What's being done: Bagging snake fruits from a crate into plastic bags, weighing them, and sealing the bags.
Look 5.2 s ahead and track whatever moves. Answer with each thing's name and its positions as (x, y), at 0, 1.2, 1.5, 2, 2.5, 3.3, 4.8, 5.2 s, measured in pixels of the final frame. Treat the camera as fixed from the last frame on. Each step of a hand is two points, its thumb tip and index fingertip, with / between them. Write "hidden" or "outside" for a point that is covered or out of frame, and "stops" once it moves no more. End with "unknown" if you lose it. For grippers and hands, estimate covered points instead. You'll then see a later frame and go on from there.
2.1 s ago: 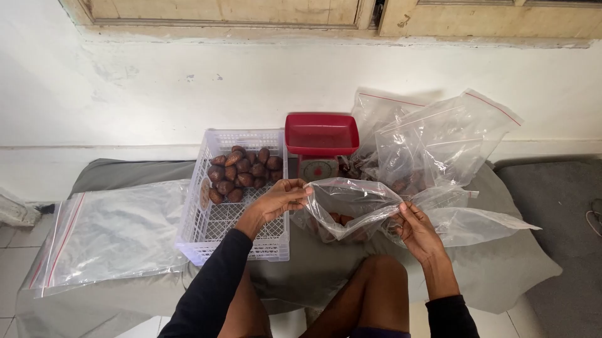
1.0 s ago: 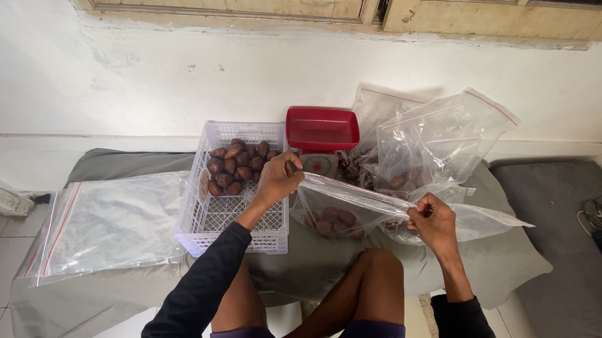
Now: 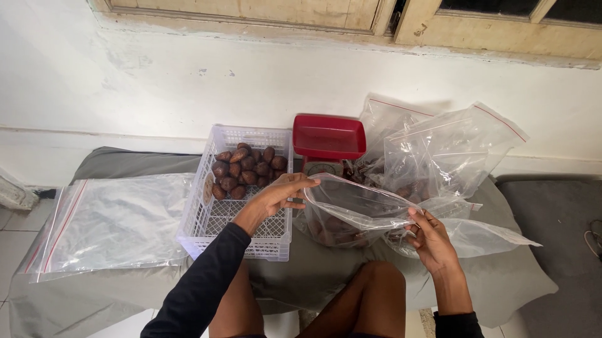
left hand: (317, 181)/(311, 188) (318, 181)/(311, 181) (313, 186)/(314, 180) (313, 182)/(317, 176) (309, 174)/(313, 172) (308, 170)/(317, 170) (322, 184)/(327, 174) (317, 181)/(323, 175)
right hand: (411, 211)/(411, 214) (419, 220)/(426, 219) (430, 222)/(435, 221) (431, 221)/(431, 212) (431, 210)/(428, 208) (425, 198)/(420, 208) (444, 199)/(440, 201) (443, 209)/(430, 203)

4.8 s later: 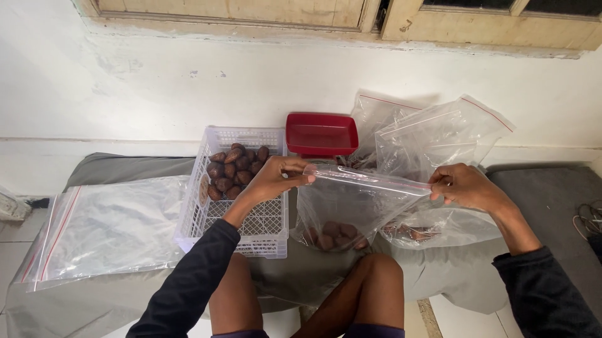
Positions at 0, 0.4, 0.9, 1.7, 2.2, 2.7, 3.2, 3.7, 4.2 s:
clear zip bag with snake fruits: (350, 207) (348, 207) (347, 205) (342, 225) (344, 231) (343, 237) stops
left hand: (313, 179)/(318, 169) (309, 177)/(315, 171) (302, 176)/(308, 172) (310, 184)/(311, 182) (318, 195)/(319, 195) (311, 201)/(315, 201) (315, 207)/(316, 207) (311, 203)/(311, 204) (311, 204)/(311, 206)
right hand: (433, 189)/(429, 192) (432, 199)/(419, 194) (431, 201)/(432, 194) (330, 188)/(330, 185) (323, 195)/(325, 193) (323, 204)/(325, 204) (322, 209)/(323, 208) (316, 206)/(317, 206) (314, 206)/(320, 209)

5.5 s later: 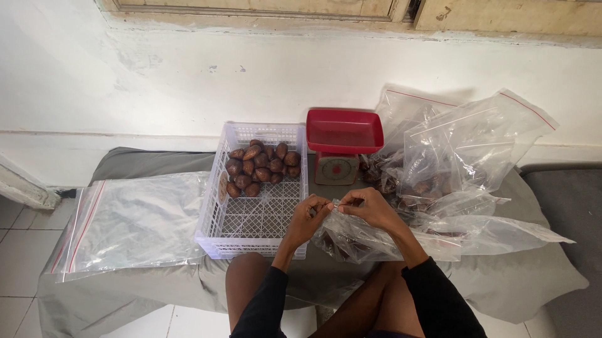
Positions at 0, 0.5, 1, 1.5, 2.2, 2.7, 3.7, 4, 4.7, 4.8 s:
right hand: (336, 209)/(339, 208) (333, 207)/(338, 209) (333, 206)/(336, 207) (340, 205)/(344, 208) (337, 206)/(338, 202) (346, 209)/(331, 194) (354, 212)/(337, 194) (350, 210)/(337, 191) (347, 211)/(333, 195) (348, 211)/(334, 196)

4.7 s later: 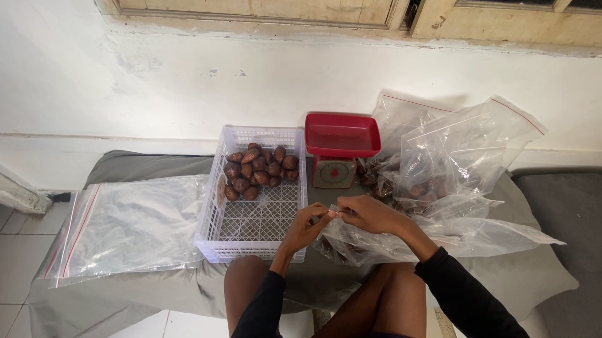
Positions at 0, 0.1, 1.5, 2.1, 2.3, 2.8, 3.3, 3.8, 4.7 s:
clear zip bag with snake fruits: (369, 243) (369, 243) (362, 235) (362, 232) (362, 231) (366, 230) (367, 230) (368, 228) (363, 230)
left hand: (333, 212)/(336, 217) (333, 211)/(337, 217) (323, 203)/(330, 206) (320, 202)/(328, 203) (319, 202)/(327, 203) (316, 203)/(324, 207) (315, 202)/(325, 202) (314, 200)/(317, 213) (314, 203)/(319, 209)
right hand: (344, 214)/(330, 199) (345, 214)/(331, 199) (377, 225)/(360, 203) (406, 232)/(387, 216) (415, 232)/(402, 231) (434, 238)/(442, 246) (446, 238)/(451, 247) (451, 237)/(455, 246) (357, 210)/(354, 197)

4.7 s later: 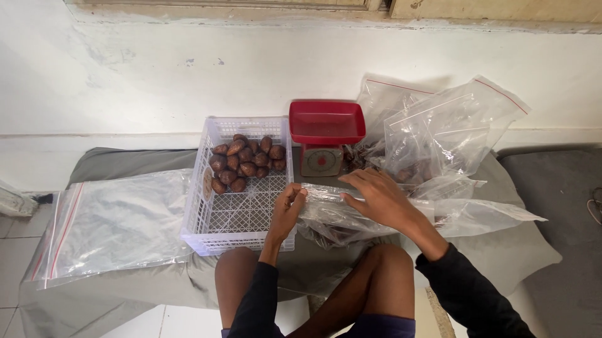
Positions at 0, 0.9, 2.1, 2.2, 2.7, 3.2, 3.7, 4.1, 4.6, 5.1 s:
left hand: (302, 191)/(308, 197) (300, 189)/(305, 207) (300, 189)/(308, 206) (303, 189)/(314, 204) (303, 192)/(306, 209) (309, 194)/(318, 198) (313, 193)/(312, 214) (307, 190)/(314, 205) (311, 193)/(309, 207) (311, 192)/(317, 215)
right hand: (344, 196)/(340, 183) (306, 197)/(314, 202) (308, 195)/(318, 203) (310, 196)/(320, 202) (309, 195)/(321, 201) (315, 195)/(319, 201) (318, 199)/(327, 205) (332, 197)/(318, 186) (324, 196)/(310, 190) (322, 200)/(315, 206)

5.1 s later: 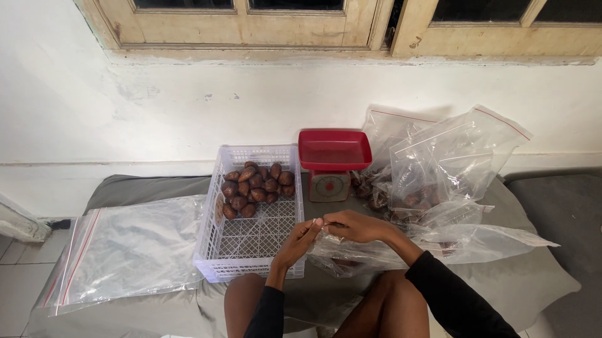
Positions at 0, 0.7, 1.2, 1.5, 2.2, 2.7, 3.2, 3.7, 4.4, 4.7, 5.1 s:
right hand: (329, 225)/(323, 232) (352, 235)/(340, 223) (328, 233)/(333, 238) (326, 232)/(339, 238) (379, 236)/(367, 241) (342, 234)/(341, 231) (326, 232)/(337, 236) (340, 234)/(344, 243) (393, 247)/(383, 251) (410, 252)/(403, 259) (349, 232)/(351, 228)

